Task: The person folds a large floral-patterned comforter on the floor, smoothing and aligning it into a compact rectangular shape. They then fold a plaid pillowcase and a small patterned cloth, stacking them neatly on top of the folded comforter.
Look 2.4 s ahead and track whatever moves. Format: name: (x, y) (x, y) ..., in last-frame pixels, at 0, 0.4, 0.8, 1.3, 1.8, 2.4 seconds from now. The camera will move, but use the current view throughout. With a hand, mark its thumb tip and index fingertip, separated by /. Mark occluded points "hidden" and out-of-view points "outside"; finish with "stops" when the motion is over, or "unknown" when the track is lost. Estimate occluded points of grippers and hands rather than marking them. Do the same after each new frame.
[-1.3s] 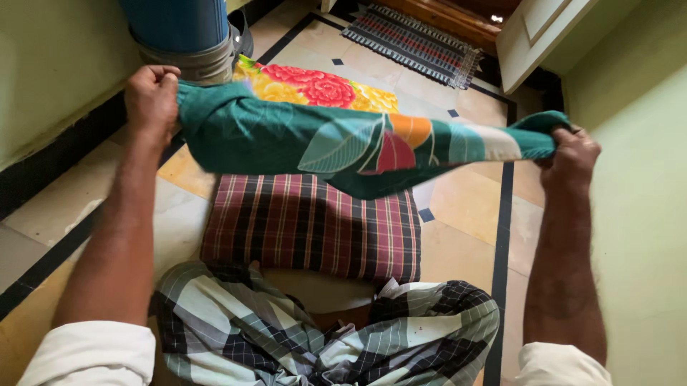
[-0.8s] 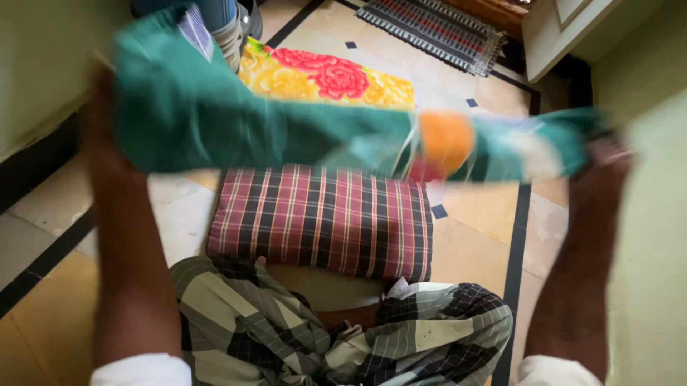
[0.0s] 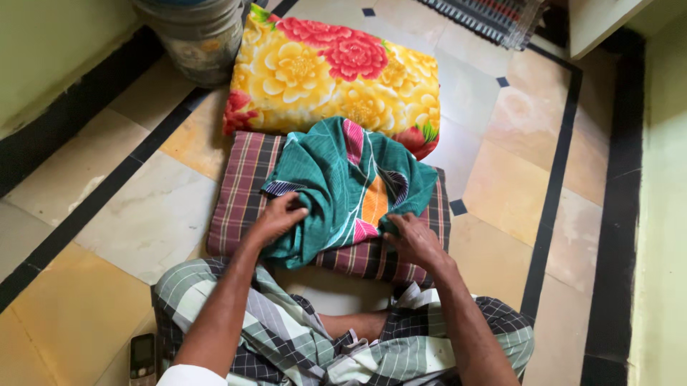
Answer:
teal leaf-patterned pillowcase: (346, 188) (344, 192) (348, 192) (353, 186) (347, 178) (346, 212)
left hand: (306, 213)/(306, 200) (329, 235)/(327, 223) (271, 187)/(265, 172) (273, 109)/(271, 105) (234, 90)/(235, 89) (266, 203)/(273, 178)
right hand: (386, 235)/(391, 212) (362, 225)/(369, 200) (344, 241)/(347, 233) (398, 186)/(396, 187) (457, 174)/(448, 160) (415, 223)/(417, 205)

